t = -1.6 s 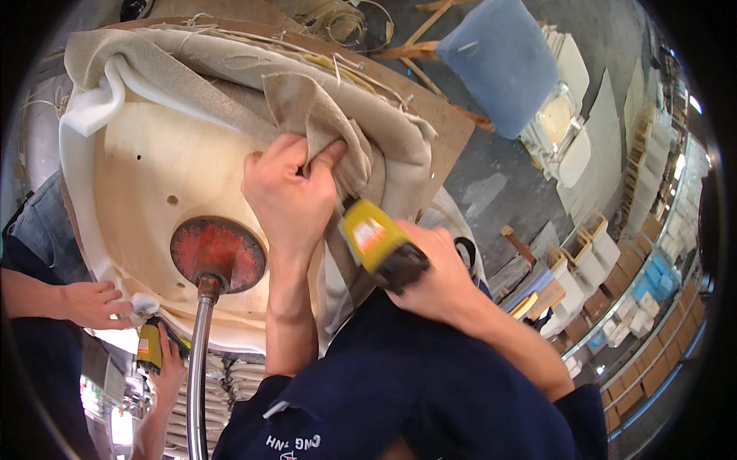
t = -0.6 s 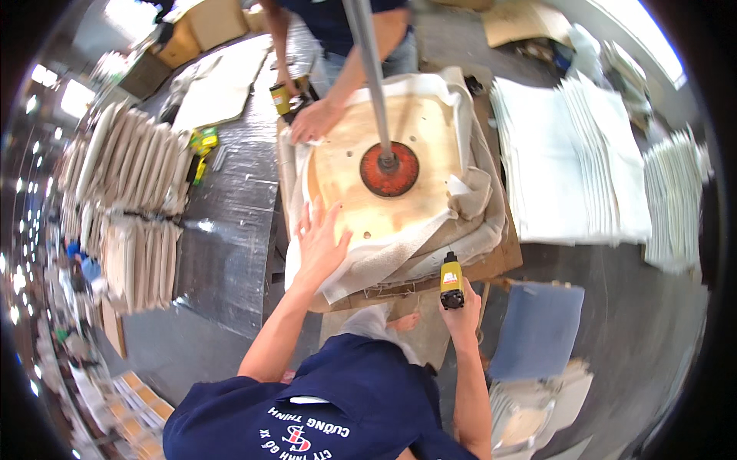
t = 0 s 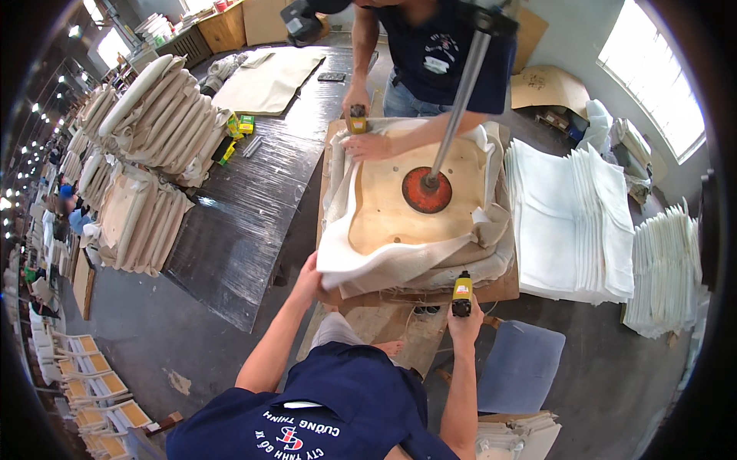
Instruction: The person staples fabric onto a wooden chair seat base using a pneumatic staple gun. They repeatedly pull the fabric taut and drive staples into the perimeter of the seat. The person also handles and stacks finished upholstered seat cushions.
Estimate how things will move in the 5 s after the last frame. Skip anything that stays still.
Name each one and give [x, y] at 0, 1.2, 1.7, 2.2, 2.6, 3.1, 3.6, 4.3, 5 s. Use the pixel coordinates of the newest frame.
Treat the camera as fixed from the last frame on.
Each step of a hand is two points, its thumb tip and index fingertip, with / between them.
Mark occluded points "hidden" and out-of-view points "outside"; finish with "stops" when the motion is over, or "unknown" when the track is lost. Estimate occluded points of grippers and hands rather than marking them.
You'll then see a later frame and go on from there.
yellow pneumatic staple gun: [462, 294] [439, 297] [393, 318] [390, 284] [395, 316] [405, 288] [429, 275] [431, 294] [534, 302]
left hand: [324, 258]/[329, 252] [386, 286]/[398, 276] [404, 278]/[410, 277] [405, 258]/[409, 255] [421, 273]/[417, 258] [399, 260]/[389, 255] [404, 263]/[396, 260] [415, 263]/[400, 255] [514, 247]/[521, 228]
right hand: [453, 305]/[464, 295] [424, 306]/[441, 300] [380, 319]/[404, 315] [379, 293]/[399, 298] [385, 318]/[408, 312] [406, 305]/[415, 304] [435, 291]/[442, 286] [433, 304]/[445, 286] [518, 294]/[525, 295]

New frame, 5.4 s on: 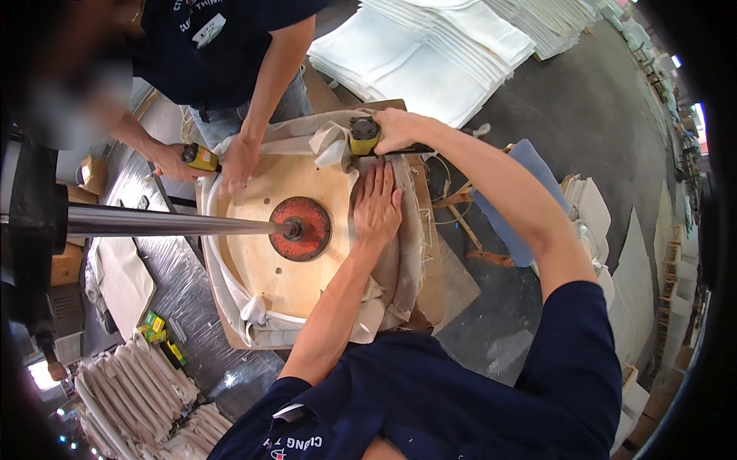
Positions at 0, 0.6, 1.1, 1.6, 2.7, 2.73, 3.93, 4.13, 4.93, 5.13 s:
yellow pneumatic staple gun: [366, 135] [366, 148] [384, 172] [394, 195] [408, 214] [407, 212] [408, 268] [402, 283] [422, 273] [425, 292]
left hand: [397, 190]/[385, 164] [373, 211]/[363, 185] [370, 214]/[363, 190] [370, 216]/[363, 187] [419, 285]/[395, 245] [418, 286]/[394, 247] [375, 306]/[364, 281] [373, 307]/[362, 284] [369, 323]/[356, 294] [371, 329]/[368, 322]
right hand: [378, 154]/[383, 135] [380, 168]/[392, 160] [393, 198]/[402, 184] [397, 220]/[404, 203] [414, 230]/[419, 217] [413, 231]/[418, 218] [409, 285]/[414, 273] [406, 295]/[412, 284] [425, 289]/[427, 274] [419, 306]/[426, 293]

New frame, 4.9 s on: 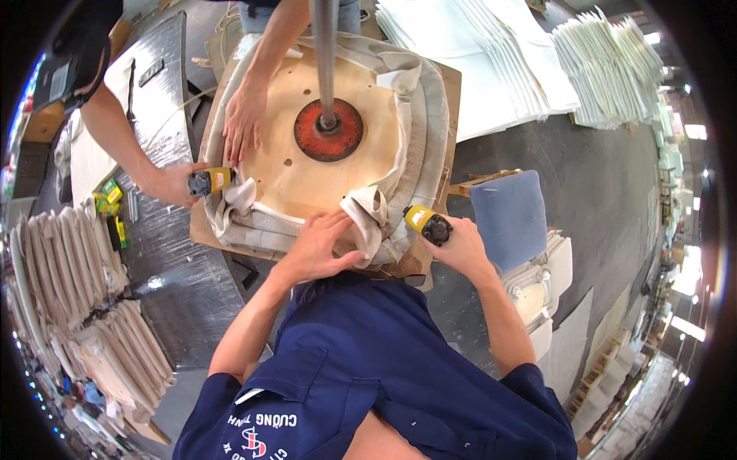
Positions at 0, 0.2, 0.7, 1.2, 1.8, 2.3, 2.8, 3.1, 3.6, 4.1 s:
yellow pneumatic staple gun: [427, 224] [423, 244] [451, 330] [460, 383] [490, 355] [411, 292] [372, 331] [344, 329] [335, 319] [312, 318]
left hand: [361, 251]/[360, 216] [360, 259]/[358, 252] [398, 292]/[422, 269] [402, 354]/[450, 331] [278, 288]/[283, 265] [164, 234]/[165, 234] [145, 212]/[141, 215] [137, 207]/[136, 208] [105, 194]/[103, 200] [259, 242]/[268, 236]
right hand: [425, 241]/[431, 227] [413, 255]/[423, 246] [451, 327]/[451, 303] [449, 393]/[447, 367] [507, 347]/[502, 339] [390, 305]/[398, 302] [363, 338]/[371, 327] [336, 335]/[348, 322] [320, 324]/[335, 313] [280, 305]/[297, 292]

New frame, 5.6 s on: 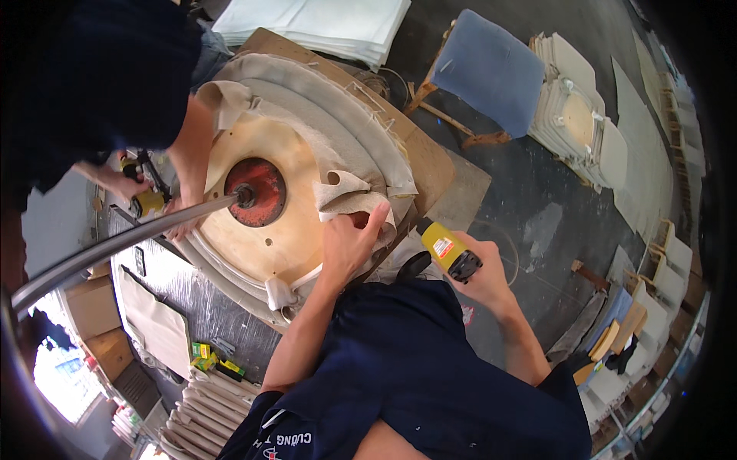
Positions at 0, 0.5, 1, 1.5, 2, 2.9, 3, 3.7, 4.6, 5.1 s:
yellow pneumatic staple gun: [449, 251] [411, 225] [387, 211] [388, 200] [416, 198] [401, 180] [407, 178] [388, 159] [355, 168] [372, 165]
left hand: [383, 206]/[374, 229] [330, 190]/[335, 195] [346, 168]/[343, 193] [355, 139]/[345, 161] [370, 188]/[356, 177] [355, 154]/[354, 148] [357, 152]/[351, 146] [365, 153]/[354, 147] [363, 141]/[351, 132] [370, 252]/[374, 223]
right hand: [440, 267]/[444, 237] [409, 243]/[410, 210] [388, 229]/[398, 202] [388, 224]/[395, 201] [418, 218]/[418, 192] [384, 202]/[392, 202] [390, 195]/[402, 187] [382, 187]/[397, 191] [362, 193]/[380, 184] [378, 192]/[397, 191]

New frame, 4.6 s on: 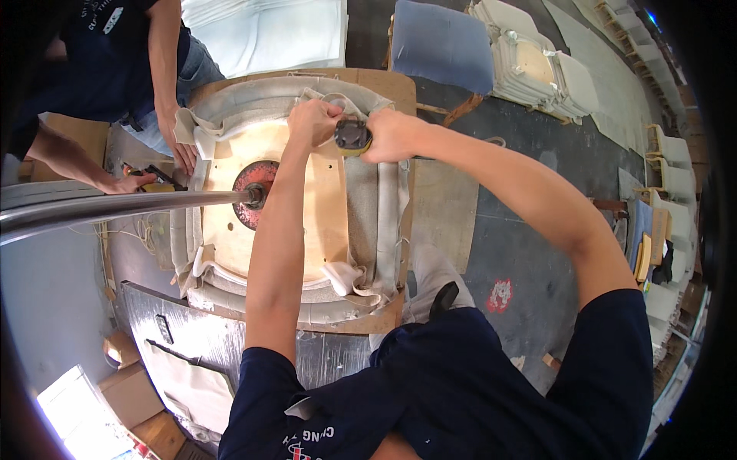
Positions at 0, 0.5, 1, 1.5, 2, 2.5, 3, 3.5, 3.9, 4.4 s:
yellow pneumatic staple gun: [355, 137] [369, 136] [363, 134] [365, 150] [358, 178] [370, 186] [369, 215] [375, 233] [375, 250] [376, 267]
left hand: [353, 120]/[339, 119] [396, 218]/[390, 183] [409, 209]/[386, 171] [397, 216]/[371, 183] [384, 223]/[356, 194] [395, 250]/[372, 215] [380, 263]/[355, 232] [390, 284]/[375, 249] [376, 290]/[361, 259] [358, 314]/[343, 289]
right hand: [369, 155]/[383, 146] [384, 151]/[400, 147] [381, 149]/[394, 147] [381, 167]/[398, 162] [374, 192]/[395, 183] [384, 203]/[395, 187] [382, 231]/[396, 213] [388, 244]/[398, 232] [386, 260]/[393, 250] [389, 276]/[397, 264]

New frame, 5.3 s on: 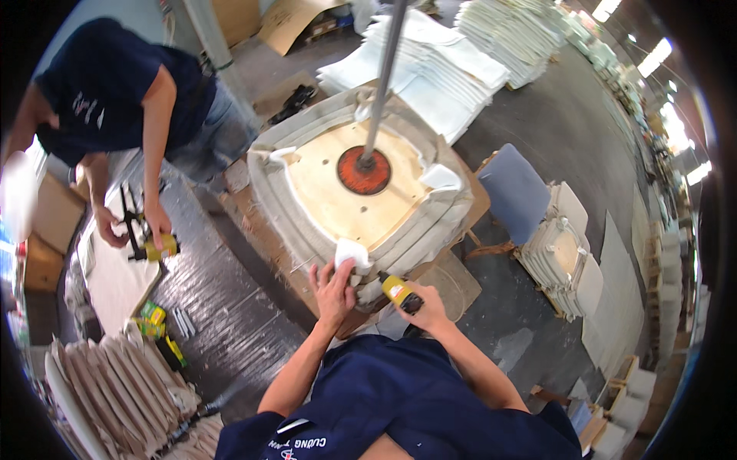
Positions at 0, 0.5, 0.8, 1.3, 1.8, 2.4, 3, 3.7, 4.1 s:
yellow pneumatic staple gun: [401, 294] [442, 299] [507, 241] [526, 184] hidden hidden hidden hidden hidden
wooden seat with beige upholstery: [359, 186] [359, 186] [359, 186] [341, 195] [381, 249] [359, 375] [333, 382] [334, 390] [334, 378]
left hand: [347, 287]/[352, 262] [331, 288]/[332, 261] [427, 242]/[411, 214] [440, 199]/[428, 201] [488, 358]/[476, 342] outside [349, 407]/[342, 429] [346, 402]/[336, 424] [316, 435]/[319, 444]
right hand: [397, 309]/[398, 289] [441, 314]/[435, 289] [498, 254]/[501, 245] [495, 175]/[493, 170] [414, 204]/[392, 181] [356, 326]/[336, 315] [322, 354]/[301, 343] [354, 443]/[342, 447] [271, 378]/[264, 367]

